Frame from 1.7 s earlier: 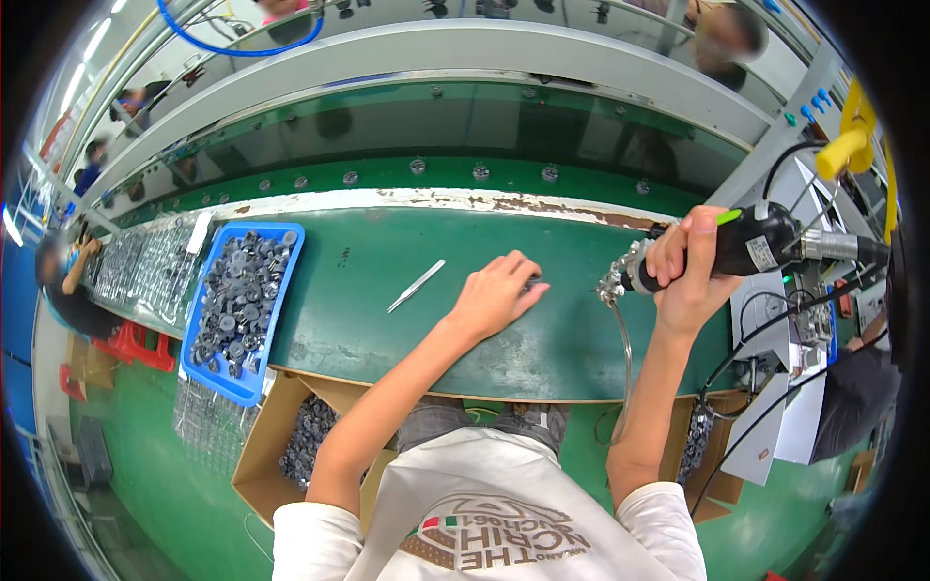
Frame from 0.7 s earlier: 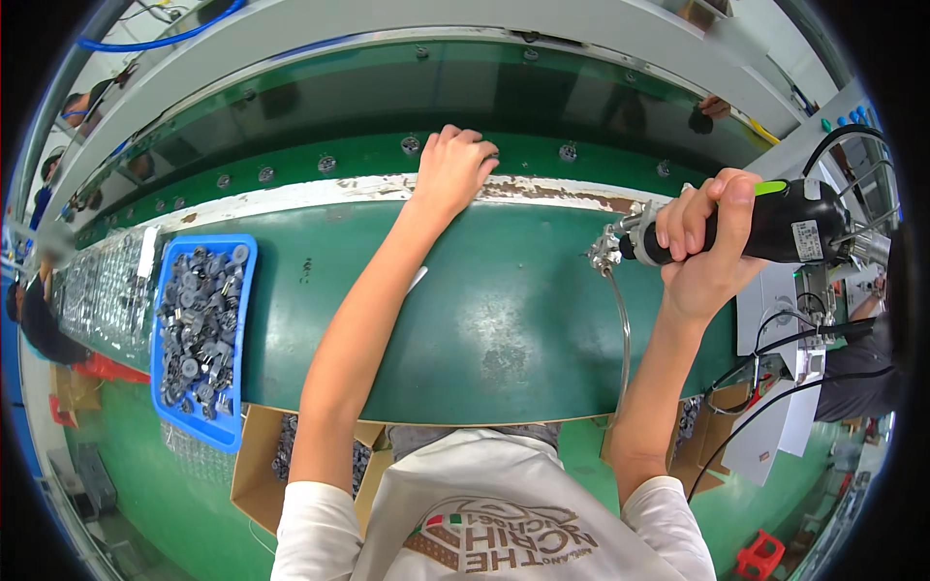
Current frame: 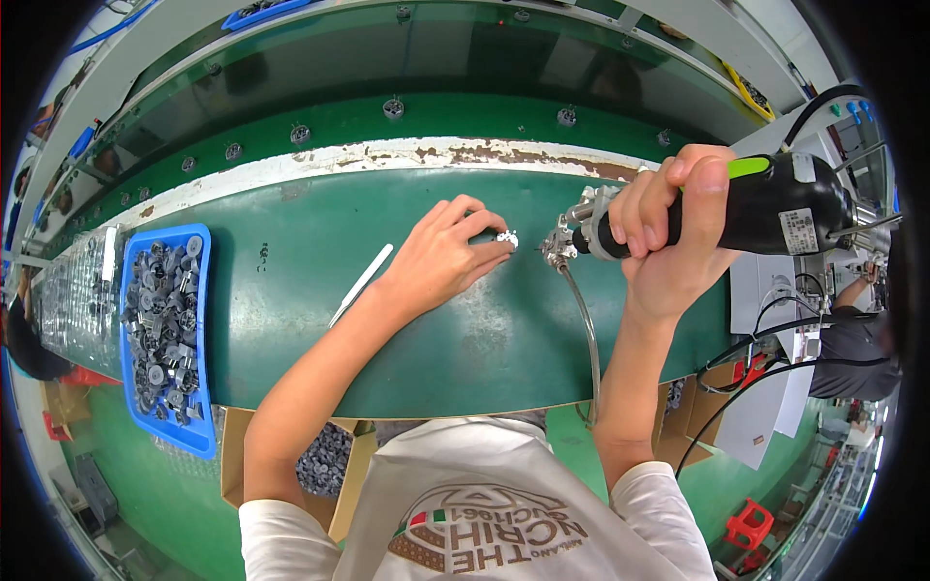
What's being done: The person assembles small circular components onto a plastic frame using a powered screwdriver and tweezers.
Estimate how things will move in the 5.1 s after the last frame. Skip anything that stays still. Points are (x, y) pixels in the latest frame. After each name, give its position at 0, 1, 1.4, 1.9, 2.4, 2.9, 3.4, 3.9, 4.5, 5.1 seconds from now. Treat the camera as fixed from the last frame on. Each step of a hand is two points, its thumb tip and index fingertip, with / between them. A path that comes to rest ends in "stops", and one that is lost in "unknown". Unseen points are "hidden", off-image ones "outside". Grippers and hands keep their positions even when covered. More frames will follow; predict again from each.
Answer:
black powered screwdriver: (727, 211) (661, 161) (663, 159) (695, 179) (659, 151) (642, 143) (629, 124) (731, 168) (721, 167) (721, 159)
small round grey component: (506, 241) (505, 240) (507, 237) (508, 237) (509, 237) (508, 237) (505, 238) (487, 235) hidden hidden
small round grey component: (234, 151) (234, 151) (234, 151) (234, 151) (234, 151) (234, 151) (234, 151) (234, 151) (234, 151) (371, 124)
left hand: (500, 260)/(507, 248) (503, 260)/(507, 248) (508, 259)/(507, 245) (495, 250)/(506, 240) (495, 252)/(506, 241) (497, 254)/(506, 242) (501, 255)/(504, 243) (476, 251)/(483, 241) (158, 298)/(152, 286) (366, 128)/(367, 121)
right hand: (719, 156)/(672, 164) (639, 99)/(613, 133) (639, 92)/(616, 134) (729, 105)/(675, 115) (630, 85)/(599, 114) (611, 76)/(587, 114) (591, 70)/(578, 126) (741, 84)/(698, 107) (690, 104)/(670, 119) (679, 94)/(657, 114)

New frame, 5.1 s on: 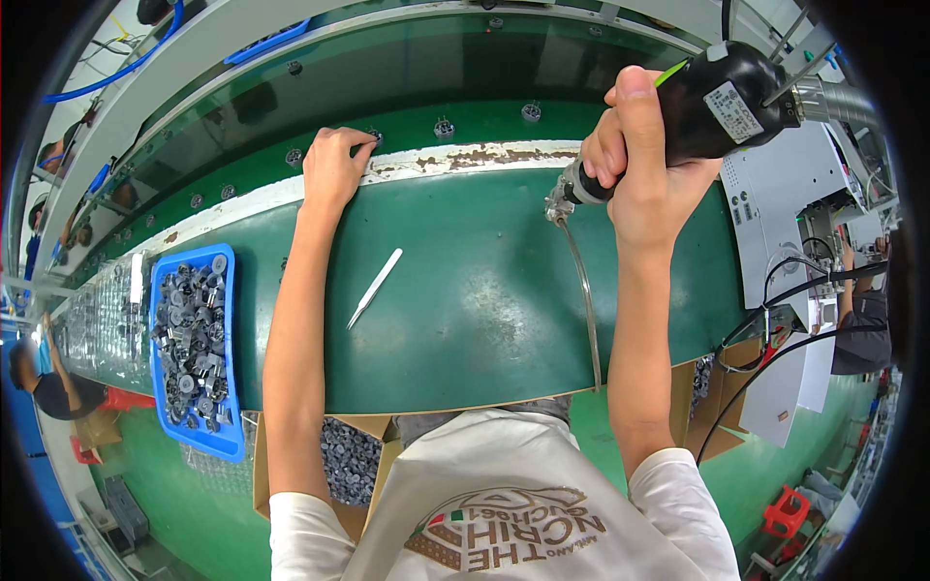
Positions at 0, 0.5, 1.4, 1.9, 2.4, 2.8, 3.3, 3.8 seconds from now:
black powered screwdriver: (680, 122) (653, 143) (600, 122) (672, 151) (622, 131) (609, 131) (585, 115) (656, 152)
small round grey component: (373, 139) (504, 238) (504, 240) (507, 240) (507, 238) (505, 239) (505, 239) (490, 245)
left hand: (372, 144)/(372, 138) (501, 257)/(503, 247) (512, 259)/(507, 247) (515, 254)/(509, 244) (505, 254)/(511, 242) (505, 255)/(511, 243) (505, 256)/(512, 244) (492, 258)/(496, 245)
right hand: (625, 68)/(614, 92) (637, 82)/(604, 110) (565, 75)/(565, 124) (709, 71)/(656, 94) (586, 73)/(569, 110) (574, 74)/(559, 111) (539, 69)/(540, 117) (681, 58)/(630, 81)

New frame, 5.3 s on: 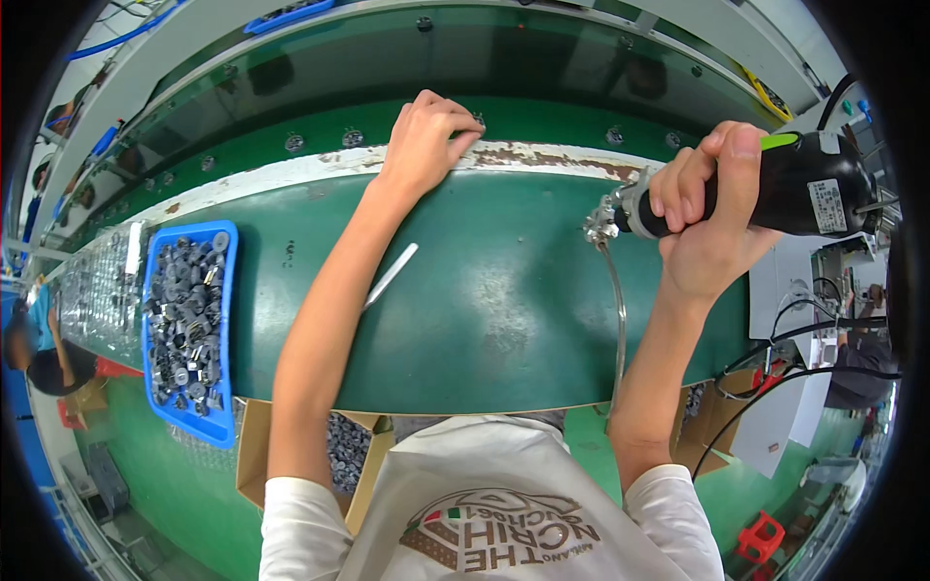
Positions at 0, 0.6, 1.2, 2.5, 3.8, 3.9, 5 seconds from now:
black powered screwdriver: (748, 189) (686, 173) (677, 172) (711, 206) stops
small round grey component: (477, 123) (525, 244) (525, 244) stops
left hand: (472, 137)/(476, 128) (517, 262)/(524, 253) (518, 263)/(525, 253) (520, 252)/(517, 246) (520, 249)/(508, 246) stops
right hand: (749, 123)/(710, 137) (661, 101)/(630, 134) (638, 104)/(630, 132) (754, 136)/(692, 148) (750, 138)/(682, 139) stops

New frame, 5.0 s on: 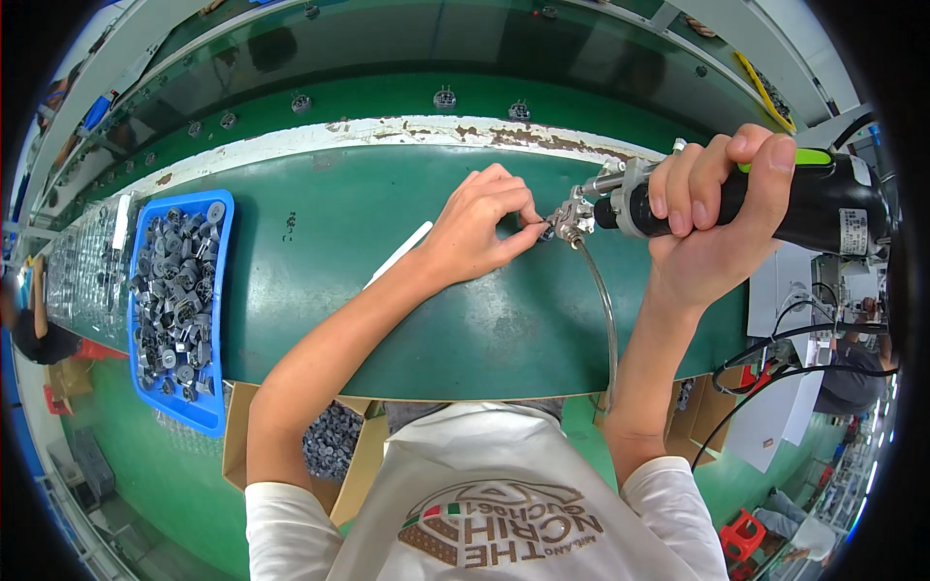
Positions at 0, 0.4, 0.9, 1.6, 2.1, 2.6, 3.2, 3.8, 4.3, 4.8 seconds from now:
black powered screwdriver: (748, 198) (748, 200) (753, 198) (726, 180) (705, 156) (625, 110) (730, 169) (731, 155) (715, 145) (699, 136)
small round grey component: (545, 232) (545, 232) (543, 226) (545, 228) (553, 225) (545, 224) (562, 223) (552, 220) stops
left hand: (528, 228)/(522, 225) (530, 226)/(522, 223) (540, 232)/(527, 223) (532, 243)/(536, 235) (532, 243)/(533, 233) (515, 228)/(515, 220) (538, 243)/(534, 229) (531, 245)/(541, 233) stops
right hand: (788, 143)/(729, 139) (795, 150)/(730, 138) (785, 141)/(729, 141) (711, 110)/(687, 134) (653, 95)/(649, 116) (593, 76)/(609, 107) (673, 102)/(667, 130) (712, 97)/(680, 114) unknown

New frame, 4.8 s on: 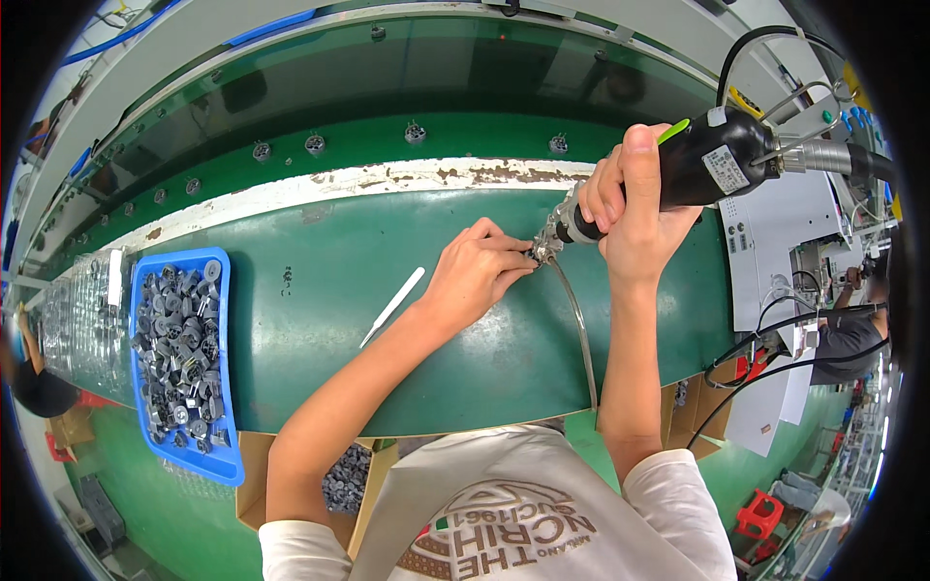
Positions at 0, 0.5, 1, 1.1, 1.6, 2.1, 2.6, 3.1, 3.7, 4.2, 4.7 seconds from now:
black powered screwdriver: (668, 174) (765, 213) (732, 194) (723, 191) (689, 177) (679, 175) (665, 160) (728, 194) (685, 169) (667, 163) (655, 151)
small round grey component: (533, 256) (535, 291) stops
small round grey component: (416, 132) (416, 132) (525, 212) (532, 244) (530, 244) (529, 245) (528, 245) (530, 245) (538, 248) (536, 246) (534, 257)
left hand: (522, 275)/(529, 264) (469, 174)/(458, 168) (503, 219)/(509, 209) (514, 253)/(519, 242) (518, 260)/(523, 250) unknown
right hand: (648, 125)/(626, 157) (768, 159)/(742, 169) (718, 138)/(690, 153) (708, 133)/(681, 153) (674, 121)/(648, 147) (662, 119)/(638, 144) (639, 109)/(627, 146) (738, 126)/(701, 144) (659, 107)/(645, 145) (639, 108)/(620, 141) (620, 104)/(612, 123)

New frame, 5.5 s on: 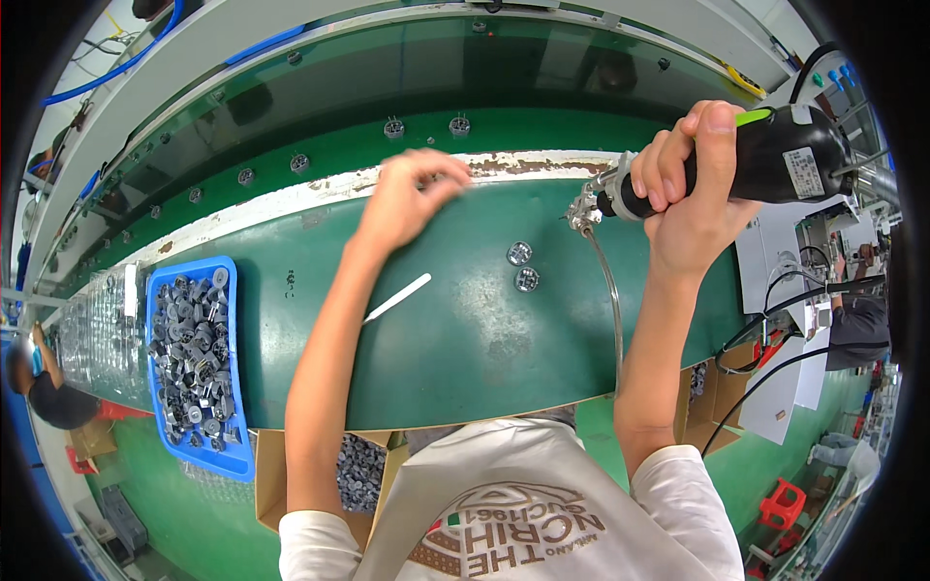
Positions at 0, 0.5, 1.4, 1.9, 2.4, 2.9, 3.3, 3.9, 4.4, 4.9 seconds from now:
black powered screwdriver: (729, 166) (706, 143) (644, 137) (629, 131) (708, 158) (642, 136) (632, 129) (636, 121) (725, 157) (712, 142)
small round grey component: (394, 128) (450, 152) (515, 234) (515, 232) (516, 229) (525, 234) (525, 233) (527, 234) (501, 273) (501, 273)
small round grey component: (299, 164) (299, 164) (299, 164) (299, 164) (299, 164) (299, 164) (299, 164) (299, 164) (299, 164) (444, 145)
left hand: (458, 189)/(462, 182) (455, 159)/(455, 151) (514, 250)/(514, 240) (515, 250)/(514, 243) (521, 246)/(522, 236) (518, 251)/(527, 238) (518, 250)/(527, 237) (519, 250)/(527, 239) (477, 264)/(483, 253) (449, 154)/(449, 147)
right hand: (713, 100)/(691, 122) (680, 82)/(654, 106) (615, 85)/(599, 115) (602, 83)/(594, 132) (719, 81)/(679, 109) (605, 77)/(603, 122) (598, 78)/(584, 115) (602, 72)/(593, 105) (708, 95)/(682, 122) (691, 85)/(668, 111)

